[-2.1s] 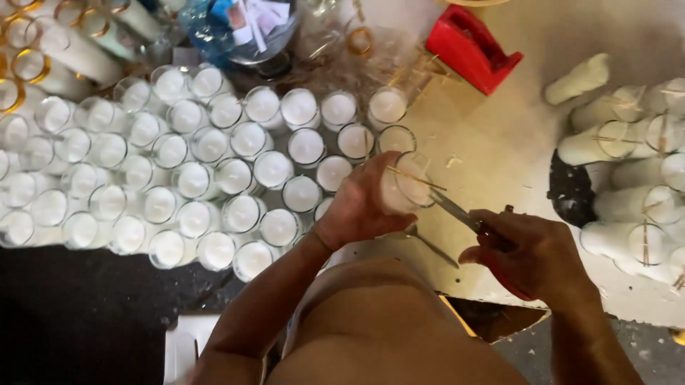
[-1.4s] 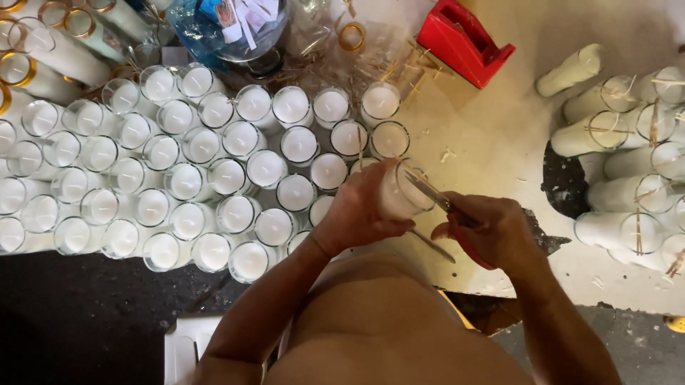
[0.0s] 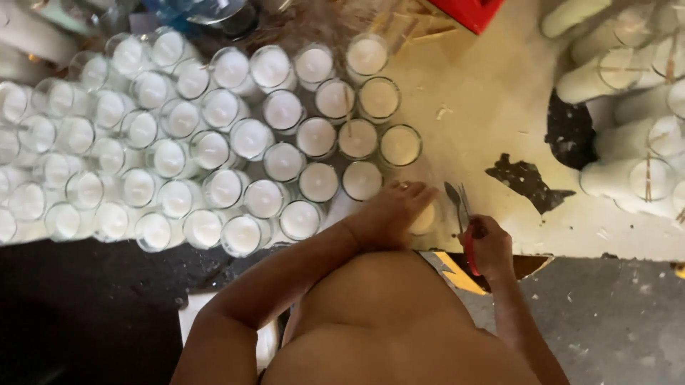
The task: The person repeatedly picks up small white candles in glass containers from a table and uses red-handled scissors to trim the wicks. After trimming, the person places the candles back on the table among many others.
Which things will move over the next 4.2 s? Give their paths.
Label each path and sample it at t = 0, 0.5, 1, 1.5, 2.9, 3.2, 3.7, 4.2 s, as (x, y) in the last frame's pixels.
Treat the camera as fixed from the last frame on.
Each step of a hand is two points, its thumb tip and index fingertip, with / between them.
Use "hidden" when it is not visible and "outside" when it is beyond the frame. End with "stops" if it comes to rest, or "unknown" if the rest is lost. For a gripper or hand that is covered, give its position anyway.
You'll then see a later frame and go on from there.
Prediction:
red-handled scissors: (468, 227) (469, 230) (479, 269) (471, 305) (512, 209) (507, 192) (677, 189) (649, 159)
white candle in glass: (420, 216) (405, 202) (405, 202) (405, 202) (361, 231) (350, 217) stops
white candle in glass: hidden hidden hidden hidden hidden hidden (665, 180) (656, 164)
left hand: (408, 234)/(437, 194) (397, 187)/(387, 152) (347, 126)/(345, 117) (331, 102)/(326, 83) (369, 241)/(362, 209) (361, 233)/(350, 203) (371, 223)/(345, 197) (391, 216)/(365, 190)
right hand: (464, 229)/(468, 221) (465, 239)/(473, 225) (465, 268)/(473, 256) (459, 298)/(463, 289) (499, 215)/(503, 202) (507, 191)/(514, 179) (652, 187)/(653, 182) (649, 167)/(649, 161)

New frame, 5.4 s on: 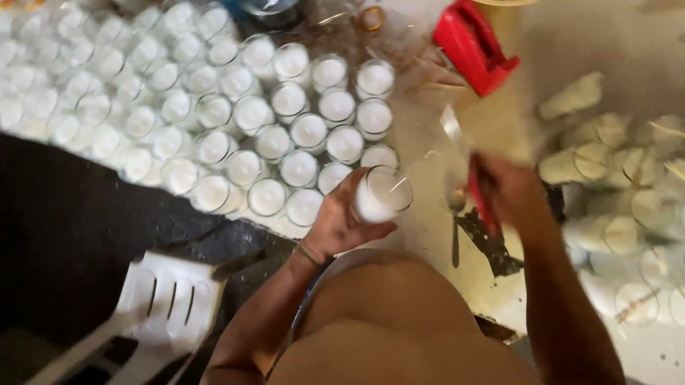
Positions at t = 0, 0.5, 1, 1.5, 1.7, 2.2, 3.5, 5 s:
red-handled scissors: (471, 171) (446, 224) (517, 182) (579, 168) (570, 168) (525, 179) (466, 211) (532, 173)
white candle in glass: (381, 195) (406, 195) (416, 193) (434, 147) (425, 130) (412, 88) stops
white candle in glass: hidden (580, 163) (580, 163) (573, 165) (574, 166) (523, 185) (416, 184) (368, 204)
white candle in glass: hidden (601, 132) (601, 132) (601, 132) (601, 132) (601, 132) (601, 132) (508, 174)
left hand: (394, 229)/(373, 170) (411, 226)/(398, 170) (419, 226)/(407, 168) (432, 172)/(440, 119) (423, 152)/(426, 111) (459, 170)/(455, 115) (424, 217)/(411, 157) (377, 234)/(363, 184)
right hand: (454, 172)/(470, 145) (435, 240)/(436, 212) (505, 194)/(518, 173) (584, 180)/(581, 168) (577, 173)/(577, 163) (520, 189)/(529, 175) (454, 233)/(454, 204) (532, 173)/(532, 153)

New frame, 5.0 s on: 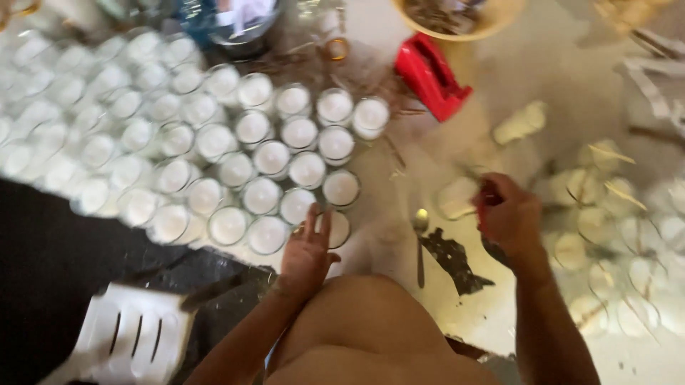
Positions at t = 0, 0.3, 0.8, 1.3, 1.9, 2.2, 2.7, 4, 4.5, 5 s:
red-handled scissors: (484, 196) (418, 238) (436, 249) (427, 243) (426, 234) (433, 240) (432, 342) (579, 328) outside (442, 367)
white candle in glass: (462, 197) (398, 220) (366, 222) (372, 220) (375, 213) (372, 209) (391, 163) (373, 155) stops
white candle in glass: (583, 310) (583, 310) (583, 310) (583, 310) (583, 310) (583, 310) (583, 310) (552, 343) (429, 381) (376, 375)
left hand: (343, 258)/(327, 209) (400, 273)/(388, 196) (378, 256)/(363, 194) (388, 251)/(368, 194) (390, 246)/(366, 191) (380, 242)/(360, 181) (396, 188)/(396, 141) (415, 371)/(428, 318) outside/(422, 316) outside/(383, 312)
right hand: (484, 196)/(482, 178) (417, 244)/(415, 221) (433, 274)/(441, 251) (420, 259)/(412, 233) (417, 255)/(416, 227) (425, 251)/(428, 231) (415, 346)/(434, 331) (571, 332)/(583, 331) outside/(484, 370) (427, 379)/(424, 343)

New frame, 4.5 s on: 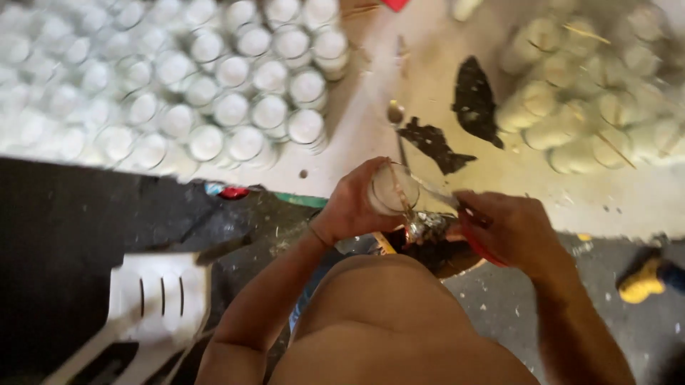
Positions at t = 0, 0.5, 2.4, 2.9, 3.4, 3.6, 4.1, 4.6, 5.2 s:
red-handled scissors: (462, 212) (414, 197) hidden (406, 160) (400, 197) (392, 195) (384, 181) (391, 159) (396, 141)
white candle in glass: (393, 189) (335, 183) (276, 160) (275, 152) stops
white candle in glass: (527, 108) (527, 108) hidden (390, 163) (332, 178) (336, 183) (335, 171) (315, 140) (313, 119)
left hand: (405, 223)/(389, 159) (368, 212)/(347, 152) (301, 172)/(264, 160) (352, 200)/(317, 144) (340, 212)/(318, 155) (348, 215)/(326, 154) (348, 207)/(326, 147) (340, 163)/(315, 124) (346, 131)/(305, 112)
right hand: (451, 229)/(455, 195) (402, 212)/(395, 183) unknown

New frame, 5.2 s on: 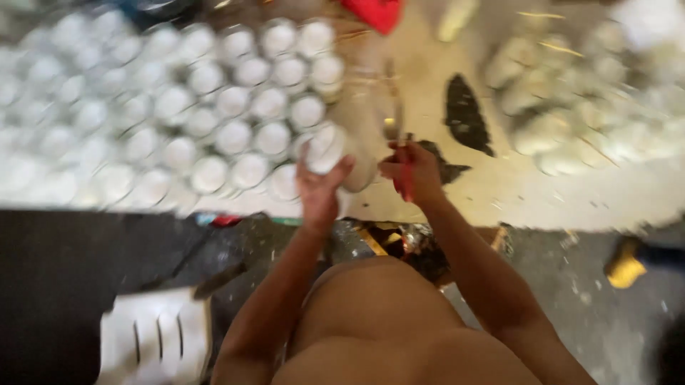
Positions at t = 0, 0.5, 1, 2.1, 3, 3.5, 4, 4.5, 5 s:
red-handled scissors: (405, 163) hidden hidden (379, 196) (406, 196) (419, 176) (390, 162) (452, 96) (416, 189)
white candle in glass: (324, 149) (293, 220) (232, 204) (216, 184) stops
white candle in glass: (538, 130) (540, 130) (541, 134) (338, 192) (338, 182) (341, 173) (354, 183) (358, 182) (358, 180)
left hand: (361, 158)/(314, 142) (318, 231)/(276, 206) (256, 203)/(212, 198) (375, 223)/(349, 168) (366, 209)/(339, 154) (366, 199)/(334, 145) (381, 202)/(351, 157) (377, 212)/(348, 159) (376, 210)/(355, 154)
right hand: (385, 165)/(391, 148) (546, 145)/(548, 137) (560, 124)/(558, 120) (371, 211)/(368, 176) (387, 229)/(391, 187) (402, 194)/(400, 168) (370, 171)/(380, 148) (422, 103)/(434, 80) (408, 211)/(406, 175)

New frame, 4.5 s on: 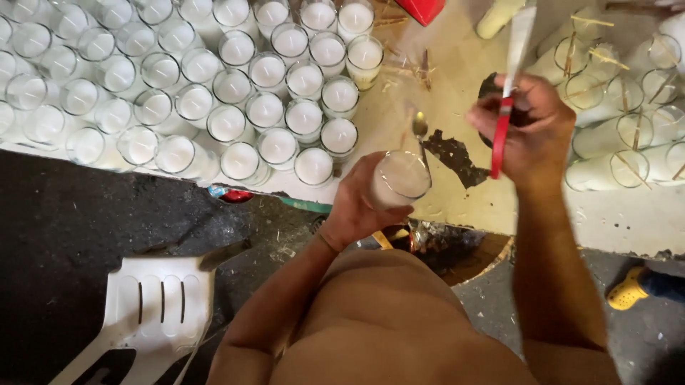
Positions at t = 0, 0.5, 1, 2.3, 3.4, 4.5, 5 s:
red-handled scissors: (506, 102) (450, 192) (505, 171) (504, 183) (401, 164) (533, 135) (429, 126)
white candle in glass: (398, 180) (399, 178) (400, 171) (362, 168) stops
white candle in glass: (608, 171) (608, 171) (608, 171) (476, 176) (347, 141) (409, 80) (411, 44)
left hand: (408, 211)/(385, 154) (408, 209)/(394, 150) (406, 198)/(386, 147) (465, 220)/(454, 147) (364, 181)/(344, 114) (412, 115)/(394, 63) (408, 95)/(380, 41)
right hand: (472, 106)/(490, 84) (439, 213)/(441, 177) (482, 179)/(498, 153) (491, 189)/(492, 172) (398, 190)/(392, 153) (523, 133)/(536, 119) (415, 129)/(420, 134)

